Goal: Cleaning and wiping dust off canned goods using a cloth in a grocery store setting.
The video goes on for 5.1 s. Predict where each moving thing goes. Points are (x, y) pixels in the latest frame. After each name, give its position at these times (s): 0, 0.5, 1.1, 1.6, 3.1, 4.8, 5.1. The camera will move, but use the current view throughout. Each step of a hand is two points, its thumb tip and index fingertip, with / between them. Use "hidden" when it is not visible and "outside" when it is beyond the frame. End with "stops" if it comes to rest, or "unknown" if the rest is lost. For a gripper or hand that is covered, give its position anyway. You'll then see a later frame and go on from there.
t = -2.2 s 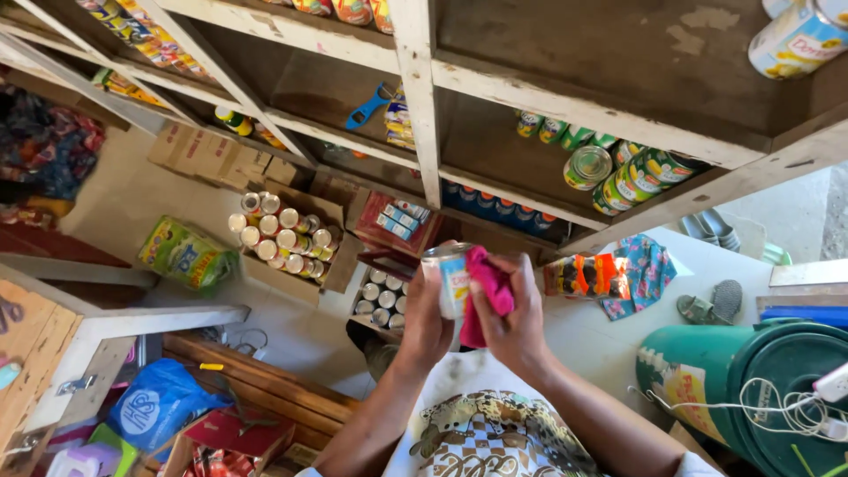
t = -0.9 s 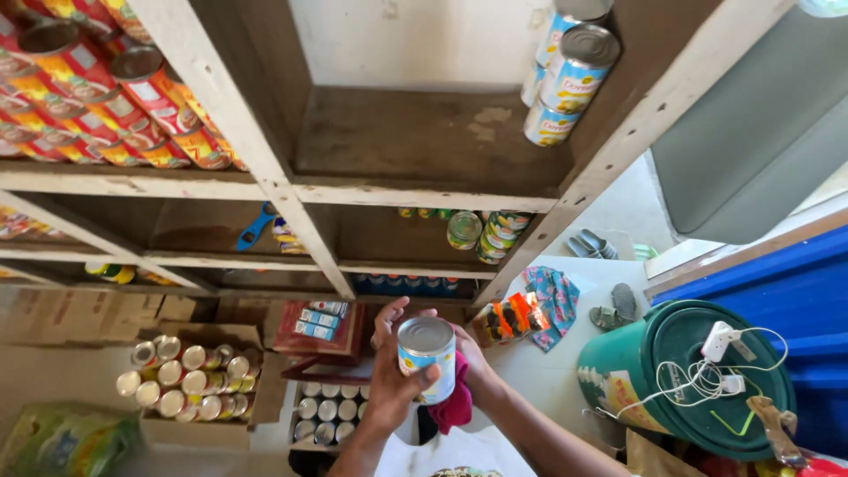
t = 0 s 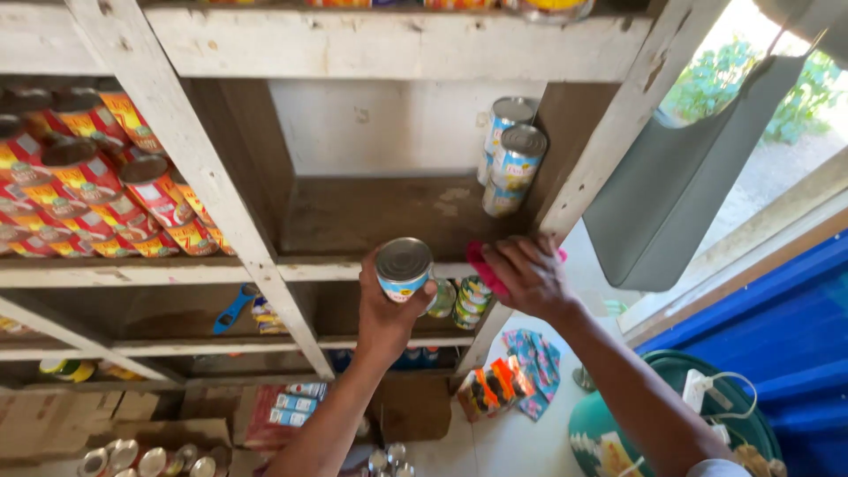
pink cleaning cloth: (490, 269) (476, 270) (468, 270) (465, 267) (462, 258) (665, 240) (566, 261)
blue and white Doreen milk can: (404, 270) (469, 133) (517, 134) (505, 124) (501, 129) (501, 129) hidden
left hand: (438, 287)/(391, 247) (505, 154)/(459, 109) (519, 123)/(500, 130) (517, 129)/(497, 123) (482, 141)/(480, 136) unknown
right hand: (487, 275)/(485, 250) (474, 282)/(470, 252) (467, 288)/(467, 260) (463, 272)/(464, 245) (461, 266)/(463, 239) (654, 220)/(687, 198) (554, 251)/(593, 189)

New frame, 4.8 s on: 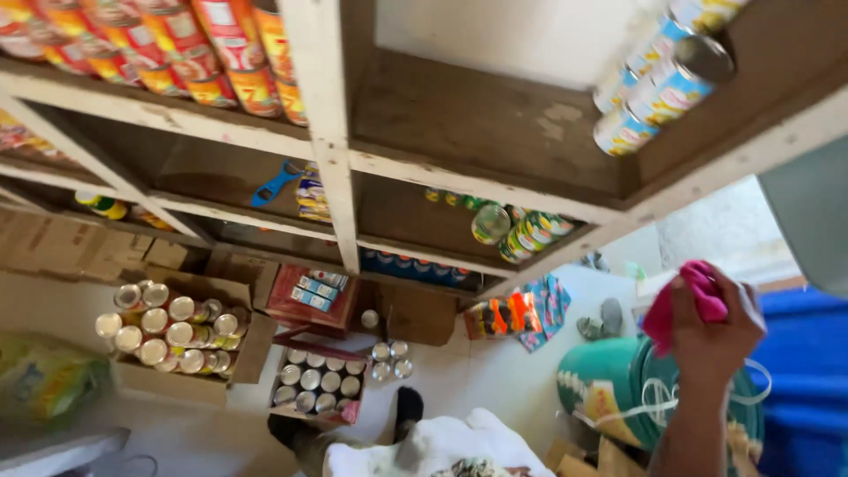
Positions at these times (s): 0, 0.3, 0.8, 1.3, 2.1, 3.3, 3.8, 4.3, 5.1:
pink cleaning cloth: (682, 302) (591, 321) (748, 319) (720, 345) outside hidden hidden outside outside
blue and white Doreen milk can: hidden hidden hidden hidden hidden (361, 300) (338, 336) (369, 369) outside
right hand: (670, 284)/(698, 264) (579, 311)/(612, 255) (766, 288)/(761, 281) (735, 316)/(761, 320) (537, 473)/(539, 457) unknown

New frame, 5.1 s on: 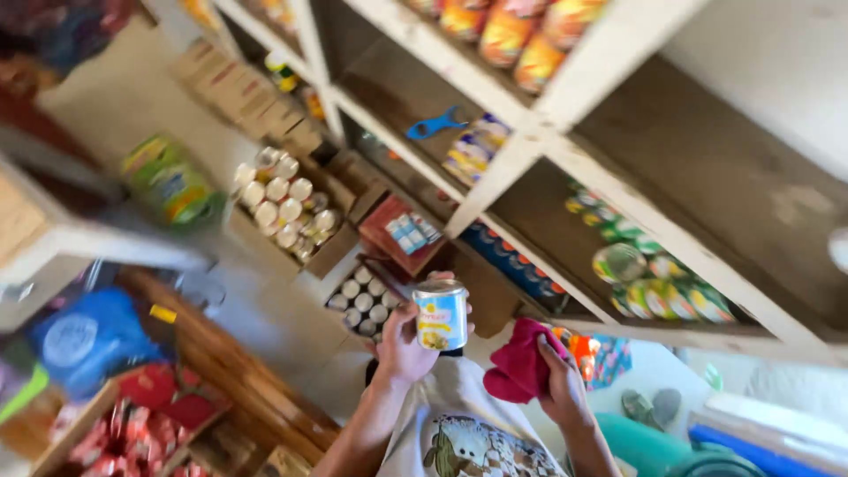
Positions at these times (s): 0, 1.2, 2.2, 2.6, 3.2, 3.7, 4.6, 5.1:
pink cleaning cloth: (521, 362) (463, 369) (464, 414) (478, 386) (463, 432) (471, 409) stops
blue and white Doreen milk can: (441, 315) (434, 353) (434, 377) (443, 373) (451, 374) (443, 368) (454, 375) (452, 380)
left hand: (413, 310)/(448, 279) (405, 333)/(441, 314) (428, 370)/(439, 336) (424, 363)/(440, 338) (442, 370)/(457, 351) (430, 358)/(447, 341) (438, 362)/(460, 351) (432, 363)/(459, 349)
right hand: (546, 343)/(533, 336) (453, 371)/(451, 334) (460, 413)/(451, 367) (473, 391)/(475, 350) (463, 433)/(455, 405) (471, 398)/(474, 371) (463, 410)/(464, 379) (470, 407)/(472, 381)

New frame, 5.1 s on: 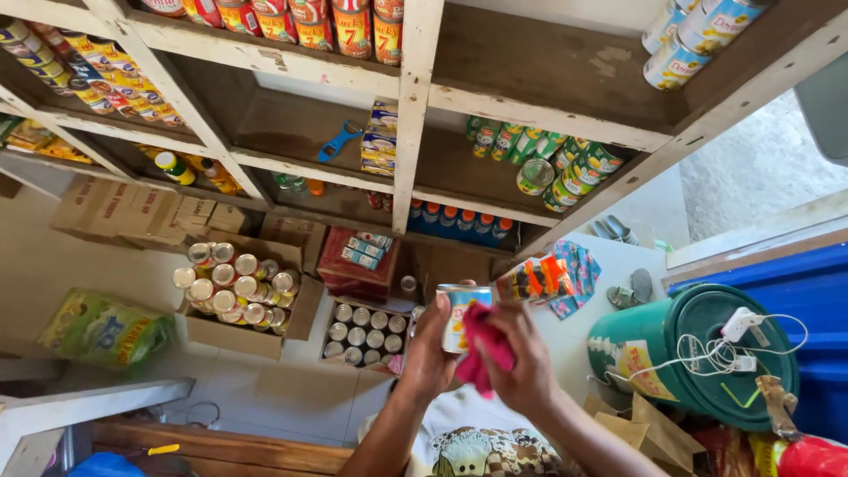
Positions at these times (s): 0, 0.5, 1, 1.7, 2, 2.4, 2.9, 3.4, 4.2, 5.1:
pink cleaning cloth: (482, 347) (496, 334) (504, 316) (496, 347) (501, 311) (503, 321) (515, 300) (498, 346) (491, 358) (543, 303)
blue and white Doreen milk can: (462, 315) (465, 318) (470, 324) (464, 313) (461, 316) (463, 331) (468, 335) (470, 325) (466, 317) (476, 322)
left hand: (442, 298)/(470, 286) (439, 295)/(470, 283) (448, 303)/(479, 289) (433, 297)/(462, 281) (446, 305)/(464, 282) (451, 317)/(471, 304) (438, 316)/(472, 303) (456, 313)/(470, 291) (437, 300)/(472, 282) (442, 308)/(475, 304)
right hand: (481, 342)/(485, 316) (488, 326)/(495, 309) (499, 317)/(506, 292) (493, 338)/(500, 315) (494, 311)/(500, 287) (492, 322)/(493, 297) (506, 297)/(510, 276) (483, 344)/(483, 317) (491, 357)/(485, 322) (549, 287)/(564, 260)

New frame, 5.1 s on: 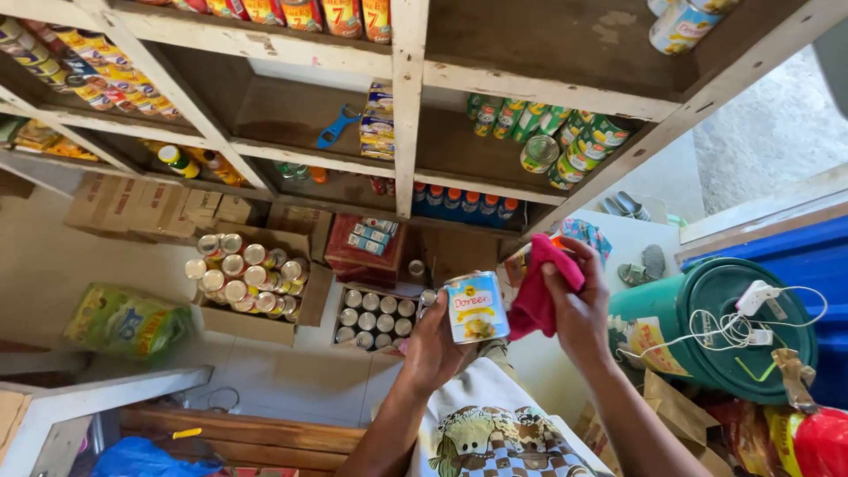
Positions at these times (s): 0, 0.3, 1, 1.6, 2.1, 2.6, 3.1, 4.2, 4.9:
pink cleaning cloth: (541, 286) (506, 347) (543, 333) (532, 337) (528, 327) (530, 326) (536, 324) (515, 349) (501, 355)
blue and white Doreen milk can: (474, 307) (464, 311) (486, 329) (483, 330) (488, 313) (484, 320) (484, 339) (486, 318) (488, 321)
left hand: (439, 295)/(473, 290) (464, 314)/(468, 282) (508, 360)/(498, 309) (504, 361)/(496, 315) (504, 353)/(487, 290) (505, 358)/(494, 296) (494, 361)/(507, 280) (489, 344)/(484, 256) (491, 349)/(488, 261)
right hand: (547, 270)/(561, 242) (510, 342)/(513, 311) (534, 355)/(528, 317) (517, 351)/(509, 326) (513, 356)/(503, 320) (519, 343)/(513, 322) (525, 337)/(515, 320) (520, 362)/(490, 335) (497, 358)/(479, 335)

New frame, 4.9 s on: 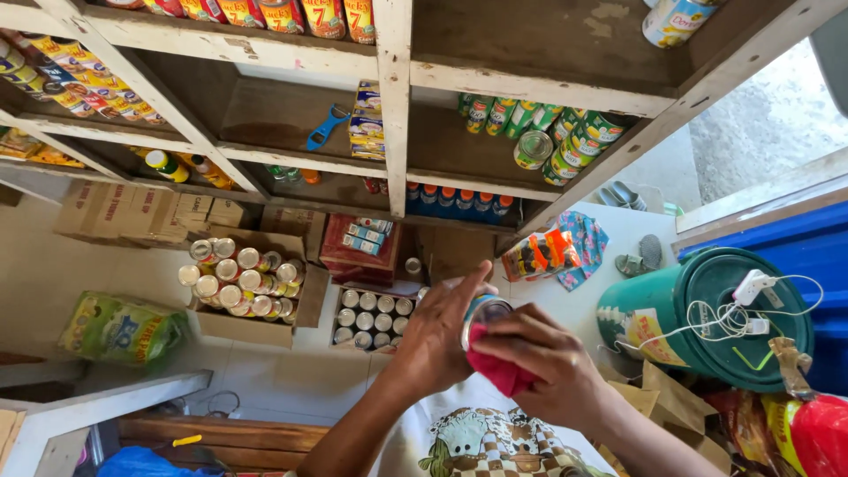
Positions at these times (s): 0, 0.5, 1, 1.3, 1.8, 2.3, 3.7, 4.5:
pink cleaning cloth: (500, 362) (515, 357) (562, 342) (569, 335) (562, 326) (508, 339) (521, 359) (545, 343)
blue and white Doreen milk can: (486, 325) (481, 327) (476, 333) (480, 333) (482, 331) (475, 347) (486, 358) (490, 354)
left hand: (490, 352)/(485, 265) (488, 353)/(475, 263) (485, 362)/(473, 272) (499, 366)/(470, 298) (466, 332)/(474, 288) (473, 327)/(481, 308) (472, 320)/(509, 317) (475, 328)/(505, 315)
right hand: (496, 364)/(477, 342) (514, 367)/(488, 343) (550, 357)/(534, 323) (561, 326)/(556, 299) (571, 311)/(563, 286) (492, 336)/(485, 311) (510, 367)/(508, 346) (528, 351)/(529, 336)

